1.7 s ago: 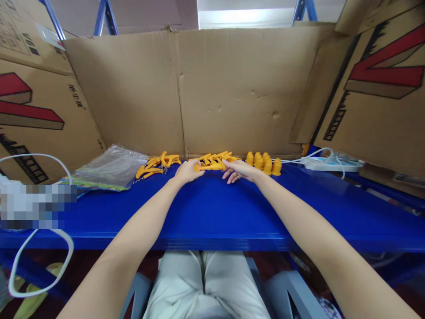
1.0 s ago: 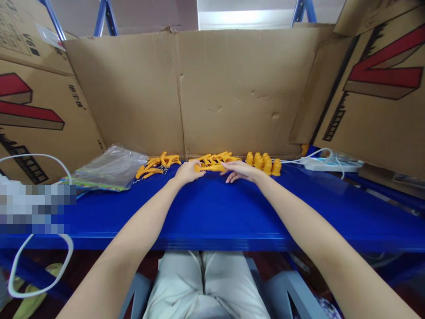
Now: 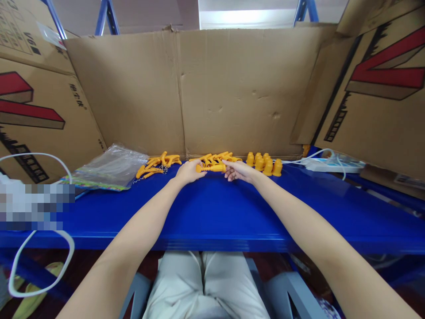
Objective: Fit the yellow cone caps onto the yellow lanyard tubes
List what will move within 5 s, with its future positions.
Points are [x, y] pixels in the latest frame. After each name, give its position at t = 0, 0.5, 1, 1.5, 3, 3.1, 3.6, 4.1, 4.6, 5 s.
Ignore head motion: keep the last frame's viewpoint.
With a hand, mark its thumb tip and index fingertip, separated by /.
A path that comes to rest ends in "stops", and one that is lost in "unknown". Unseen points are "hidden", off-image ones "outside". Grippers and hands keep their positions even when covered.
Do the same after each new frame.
yellow lanyard tube with cone cap: [212, 168] [212, 169] [214, 164] [219, 146] [218, 157] stops
yellow lanyard tube: [140, 171] [140, 171] [140, 171] [140, 171] [140, 171] [140, 171] [140, 171] [144, 165] [147, 158] [147, 151]
yellow cone cap: [259, 164] [259, 164] [259, 164] [259, 164] [251, 167] stops
left hand: [206, 173]/[202, 168] [206, 173]/[202, 168] [209, 174]/[206, 157] [196, 166]/[196, 160] [199, 170]/[201, 172] [198, 170]/[200, 173] [172, 159]/[172, 156] [159, 170]/[152, 167] [152, 160]/[152, 158] [151, 151]/[149, 146]
right hand: [220, 160]/[224, 169] [220, 168]/[220, 168] [223, 162]/[224, 160] [221, 151]/[220, 144] [251, 162]/[251, 162] [251, 162]/[251, 162] [250, 167]/[251, 162] [249, 168]/[249, 162] [248, 167]/[247, 162] [246, 169]/[246, 164]

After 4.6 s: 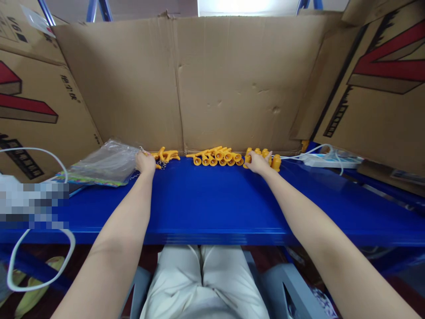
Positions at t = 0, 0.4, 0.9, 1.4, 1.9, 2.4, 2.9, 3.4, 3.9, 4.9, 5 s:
yellow lanyard tube: [144, 153] [144, 146] [143, 145] [143, 145] [160, 145] [189, 165] [193, 165] [197, 166] stops
yellow cone cap: [248, 161] [247, 161] [246, 162] [245, 161] [247, 156] [225, 161] [221, 164] [216, 166] stops
left hand: [149, 155]/[150, 154] [148, 146]/[147, 141] [149, 144]/[142, 139] [147, 139]/[144, 139] [169, 146]/[167, 145] [192, 169]/[192, 165] [196, 169]/[196, 166] stops
right hand: [246, 163]/[246, 157] [244, 164]/[244, 159] [243, 166]/[244, 164] [243, 166]/[244, 164] [249, 161]/[248, 155] [227, 165]/[226, 158] [222, 170]/[221, 162] [218, 171]/[215, 159] [218, 163]/[223, 170] [219, 158]/[220, 167] [218, 165]/[220, 163]

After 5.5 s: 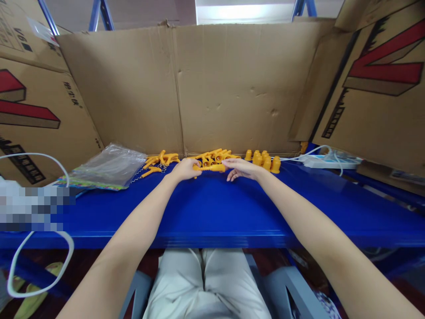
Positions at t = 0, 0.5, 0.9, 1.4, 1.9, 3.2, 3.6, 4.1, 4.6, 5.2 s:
left hand: [200, 172]/[199, 170] [200, 172]/[199, 169] [203, 172]/[198, 169] [203, 172]/[198, 168] [204, 172]/[198, 169] [209, 173]/[202, 168] stops
right hand: [220, 163]/[220, 164] [219, 159]/[224, 168] [218, 164]/[218, 166] [219, 165]/[222, 170] [218, 170]/[221, 166] [215, 165]/[223, 170] [216, 163]/[219, 166] [213, 172]/[215, 167] stops

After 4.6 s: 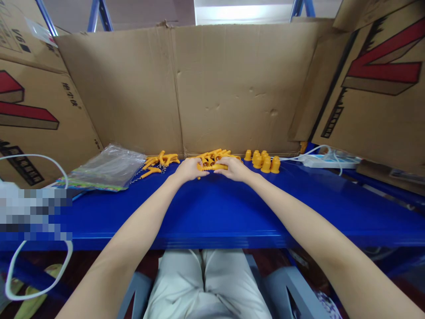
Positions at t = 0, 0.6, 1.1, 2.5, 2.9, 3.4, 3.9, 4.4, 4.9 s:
yellow lanyard tube: [203, 167] [205, 169] [215, 147] hidden [219, 153] [219, 153] [219, 153] [219, 153] hidden
yellow cone cap: [221, 167] [222, 168] [233, 151] hidden [227, 159] [227, 159] [227, 159] [227, 159] hidden
yellow cone cap: [266, 166] [266, 166] [266, 166] [266, 166] [265, 166] [264, 166] [249, 164] [240, 165] [236, 167]
left hand: [208, 173]/[201, 169] [209, 174]/[203, 167] [204, 167]/[200, 153] [201, 172]/[199, 173] [202, 172]/[200, 174] [202, 173]/[199, 174] [202, 173]/[199, 174] [201, 172]/[199, 174] [165, 168]/[161, 160]
right hand: [213, 171]/[213, 168] [214, 172]/[215, 171] [227, 154]/[229, 148] [202, 162]/[201, 156] [243, 154]/[245, 150] [261, 162]/[265, 157] [251, 163]/[247, 159] [242, 163]/[240, 160] [239, 163]/[236, 163]

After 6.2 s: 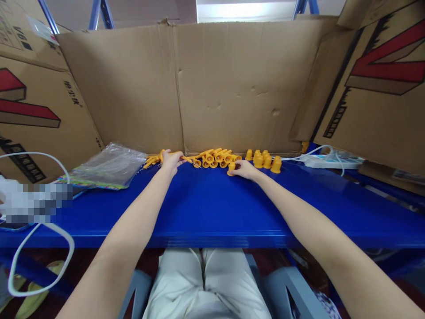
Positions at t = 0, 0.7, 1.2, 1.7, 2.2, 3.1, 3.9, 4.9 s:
yellow lanyard tube: [175, 159] [194, 161] [194, 161] [203, 166] [202, 166] [200, 169] stops
yellow cone cap: [232, 168] [223, 169] [222, 170] [221, 167] [219, 165] [214, 167] stops
left hand: [184, 155]/[171, 148] [194, 159]/[187, 150] [194, 160]/[185, 150] [204, 170]/[202, 152] [199, 171]/[201, 165] [197, 174]/[199, 168] [202, 173]/[199, 169] [202, 172]/[199, 170]
right hand: [229, 172]/[232, 169] [224, 174]/[219, 169] [222, 174]/[218, 170] [222, 170]/[215, 164] [216, 169]/[211, 164] [216, 163]/[218, 166] [216, 166]/[218, 167] [217, 170]/[216, 164]

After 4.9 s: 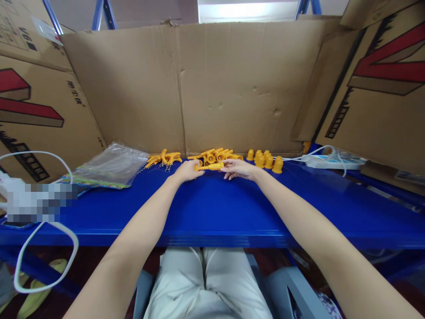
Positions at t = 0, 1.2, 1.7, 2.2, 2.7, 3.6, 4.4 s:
yellow lanyard tube: [201, 167] [201, 168] [201, 168] [201, 168] [202, 166] [195, 147] [197, 156]
yellow cone cap: [216, 167] [217, 166] [217, 167] [216, 167] [219, 163] [204, 153] [202, 160]
left hand: [203, 172]/[201, 169] [205, 172]/[200, 170] [205, 172]/[200, 170] [205, 172]/[200, 170] [207, 171]/[203, 155] [191, 166]/[193, 168] [193, 167]/[194, 170]
right hand: [219, 170]/[218, 164] [219, 159]/[221, 171] [218, 168]/[217, 164] [219, 165]/[219, 168] [221, 163]/[221, 159] [204, 156]/[197, 148] [234, 153]/[232, 145]

